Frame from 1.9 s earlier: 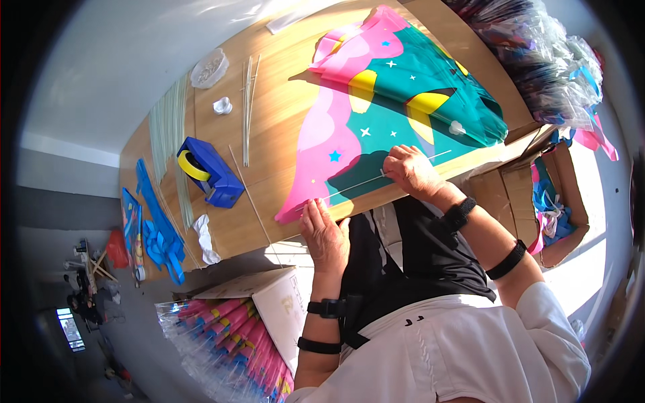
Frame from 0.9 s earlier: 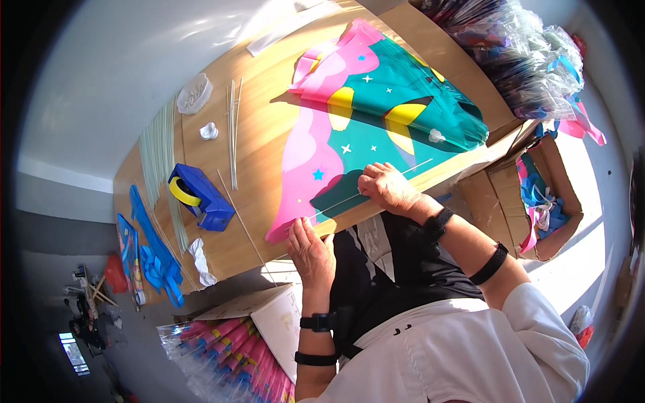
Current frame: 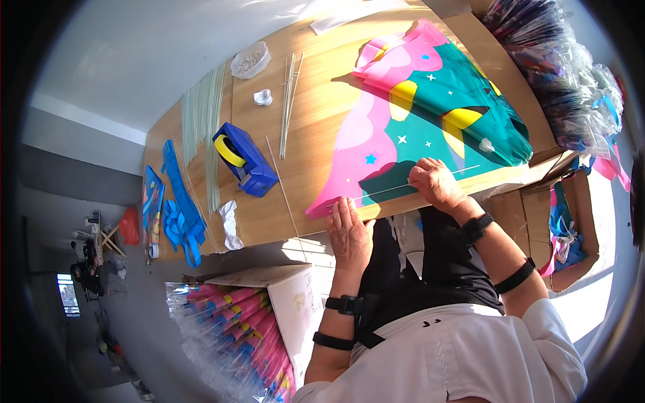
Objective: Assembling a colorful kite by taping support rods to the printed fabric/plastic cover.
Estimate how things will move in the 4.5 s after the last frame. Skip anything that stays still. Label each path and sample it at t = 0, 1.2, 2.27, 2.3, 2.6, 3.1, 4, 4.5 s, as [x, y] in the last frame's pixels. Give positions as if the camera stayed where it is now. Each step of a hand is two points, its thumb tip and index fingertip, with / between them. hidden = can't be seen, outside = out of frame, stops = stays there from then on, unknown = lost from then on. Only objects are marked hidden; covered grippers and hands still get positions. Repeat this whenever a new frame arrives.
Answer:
thin plain support rod: [285, 199] [312, 244] [306, 250] [305, 252] [320, 256] [290, 197] stops
left hand: [371, 222]/[349, 199] [278, 247]/[280, 242] [335, 308]/[335, 310] [340, 316]/[340, 318] [341, 318]/[339, 321] [349, 326]/[347, 324] [344, 314]/[343, 313] [339, 314]/[338, 313]
right hand: [415, 183]/[416, 182] [325, 265]/[330, 270] [308, 259]/[313, 264] [307, 259]/[312, 264] [325, 265]/[332, 270] [282, 181]/[290, 188] [250, 178]/[255, 180] [251, 172]/[256, 175]

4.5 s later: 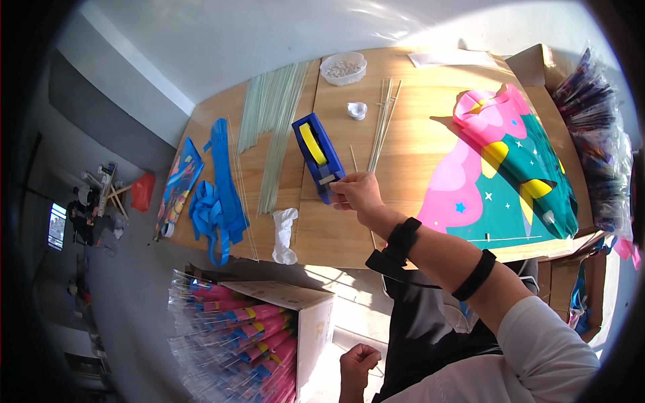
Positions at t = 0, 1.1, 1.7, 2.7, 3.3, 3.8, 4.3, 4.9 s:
small piece of clear tape: [330, 185] [550, 261] [550, 242] hidden hidden hidden hidden hidden
left hand: [378, 354]/[377, 354] [375, 303]/[372, 304] [382, 247]/[381, 250] [390, 252]/[388, 252] [390, 243]/[389, 246] [388, 246]/[388, 249] [390, 244]/[390, 248] [393, 246]/[391, 249]
right hand: [331, 184]/[335, 189] [539, 254]/[542, 257] [537, 247]/[537, 248] [539, 243]/[539, 244] [539, 236]/[541, 239] stops

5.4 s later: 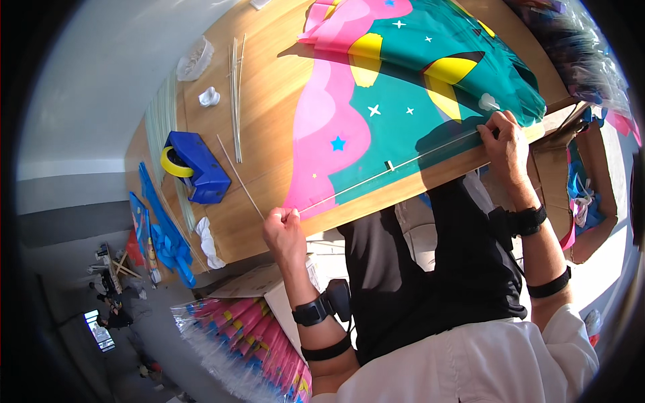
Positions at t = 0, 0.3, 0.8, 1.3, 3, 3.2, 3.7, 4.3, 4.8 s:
left hand: [294, 211]/[293, 215] [290, 210]/[290, 214] [289, 210]/[288, 213] [293, 210]/[290, 212] [219, 222]/[219, 218] [236, 220]/[236, 217] [304, 229]/[301, 225] [302, 213]/[302, 216] [303, 212]/[303, 215]
right hand: [482, 128]/[492, 131] [481, 127]/[491, 131] [480, 128]/[489, 132] [480, 129]/[489, 132] [351, 223]/[338, 199] [348, 229]/[332, 199] [349, 238]/[328, 205] stops

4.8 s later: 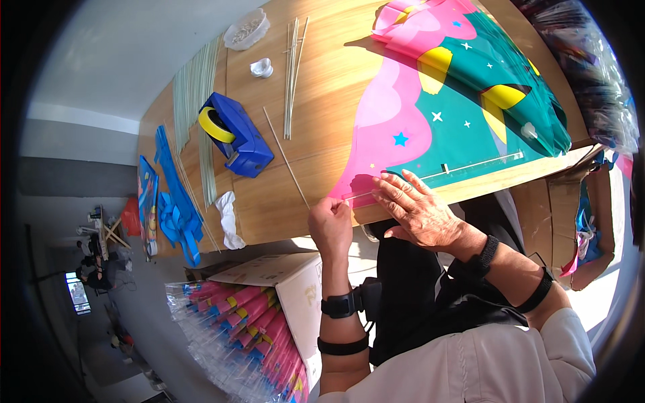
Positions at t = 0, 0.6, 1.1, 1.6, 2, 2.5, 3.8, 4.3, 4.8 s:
small piece of clear tape: hidden hidden hidden hidden [234, 157] [240, 168] [345, 198] [347, 199] hidden
left hand: [345, 201]/[343, 206] [343, 206]/[336, 196] [309, 202]/[291, 187] [230, 152]/[230, 155] [229, 155]/[229, 160] [240, 163]/[241, 171] [342, 196]/[342, 195] [338, 196]/[339, 191] [359, 222]/[347, 194]

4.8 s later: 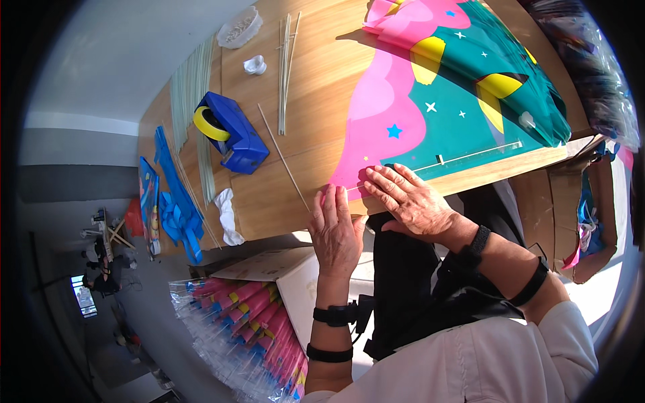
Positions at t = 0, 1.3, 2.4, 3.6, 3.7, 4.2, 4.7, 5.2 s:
small piece of clear tape: hidden hidden hidden hidden hidden hidden [243, 168] [281, 172]
left hand: [356, 215]/[342, 188] [374, 212]/[341, 183] [229, 152]/[228, 159] [230, 160]/[220, 157] [226, 159]/[216, 156] [233, 153]/[220, 150] [239, 165]/[226, 171] [278, 172]/[266, 174]
right hand: [387, 228]/[369, 180] [492, 186]/[506, 135] [484, 144]/[487, 119] [479, 143]/[487, 118] stops

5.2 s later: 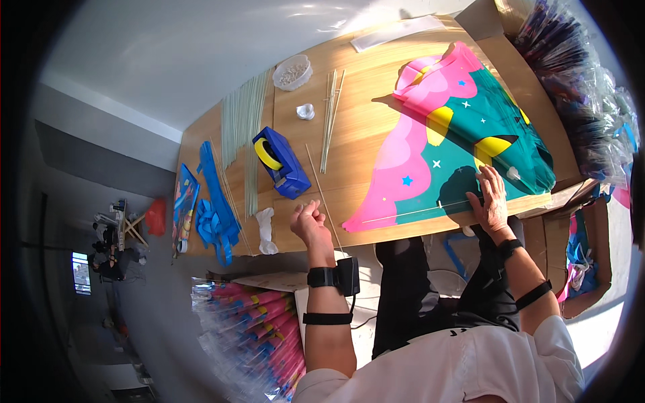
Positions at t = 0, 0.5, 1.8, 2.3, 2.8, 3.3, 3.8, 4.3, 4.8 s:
small piece of clear tape: [315, 203] [420, 205] [437, 207] [430, 218] [422, 211] [425, 209] [423, 211] hidden hidden
left hand: [314, 202]/[303, 202] [414, 205]/[402, 195] [431, 202]/[426, 197] [425, 200]/[413, 188] [409, 204]/[422, 210] [411, 205]/[423, 210] [416, 205]/[424, 211] [429, 222]/[425, 201] [432, 237]/[422, 204]
right hand: [471, 194]/[478, 174] [450, 226]/[449, 207] [447, 239]/[448, 214] [445, 242]/[448, 208] [442, 240]/[448, 203] [442, 241]/[445, 204] [439, 247]/[437, 213] [439, 246]/[445, 203] [442, 244]/[446, 202]

